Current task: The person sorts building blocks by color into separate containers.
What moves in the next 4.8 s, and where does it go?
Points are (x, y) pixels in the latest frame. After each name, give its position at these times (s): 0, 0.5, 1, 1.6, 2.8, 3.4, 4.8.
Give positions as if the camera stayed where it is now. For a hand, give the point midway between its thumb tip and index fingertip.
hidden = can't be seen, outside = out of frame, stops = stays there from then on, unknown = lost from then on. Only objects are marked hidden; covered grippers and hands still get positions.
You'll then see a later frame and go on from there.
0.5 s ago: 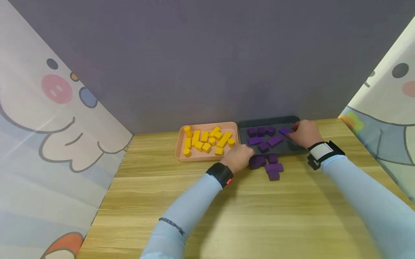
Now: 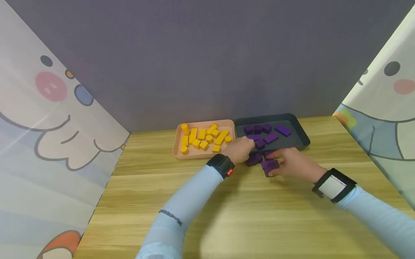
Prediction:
small purple block: (270, 173) (269, 170) (270, 174) (273, 163) (286, 135) (286, 134) (283, 138)
right hand: (271, 168) (267, 177) (271, 182) (272, 167) (287, 136) (287, 136) (271, 161)

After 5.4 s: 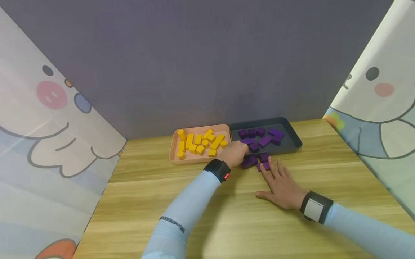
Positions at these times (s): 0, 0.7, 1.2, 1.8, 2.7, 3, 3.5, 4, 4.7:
long purple rectangular block: (263, 166) (262, 171) (261, 175) (266, 156) (280, 123) (279, 123) (278, 126) stops
right hand: (260, 182) (262, 184) (263, 180) (269, 157) (285, 123) (284, 124) (284, 125) (284, 126) (259, 162)

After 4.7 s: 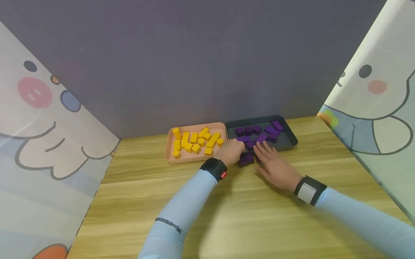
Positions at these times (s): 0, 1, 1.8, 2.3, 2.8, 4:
purple cube block: hidden (260, 168) (269, 151) (285, 129) (284, 131) (285, 134)
right hand: (257, 160) (259, 172) (269, 153) (286, 130) (287, 132) (287, 135)

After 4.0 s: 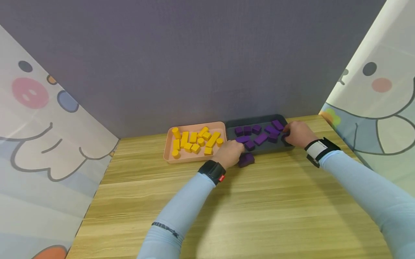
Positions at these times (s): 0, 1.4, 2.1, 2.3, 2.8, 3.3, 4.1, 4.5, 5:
purple cube block: (250, 158) hidden (255, 168) (257, 170) (259, 171) (276, 130) (271, 139) stops
right hand: (288, 135) (248, 168) (255, 171) (257, 173) (259, 174) (273, 133) (271, 141) stops

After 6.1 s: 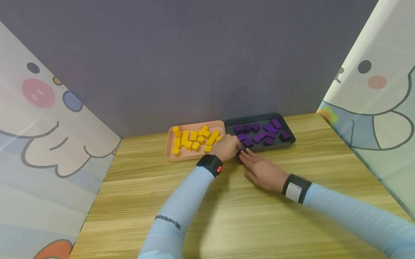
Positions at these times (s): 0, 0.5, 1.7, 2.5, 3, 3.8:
purple cube block: (240, 159) (238, 158) (257, 150) (254, 129) stops
right hand: (243, 166) (240, 170) (254, 153) (253, 131) stops

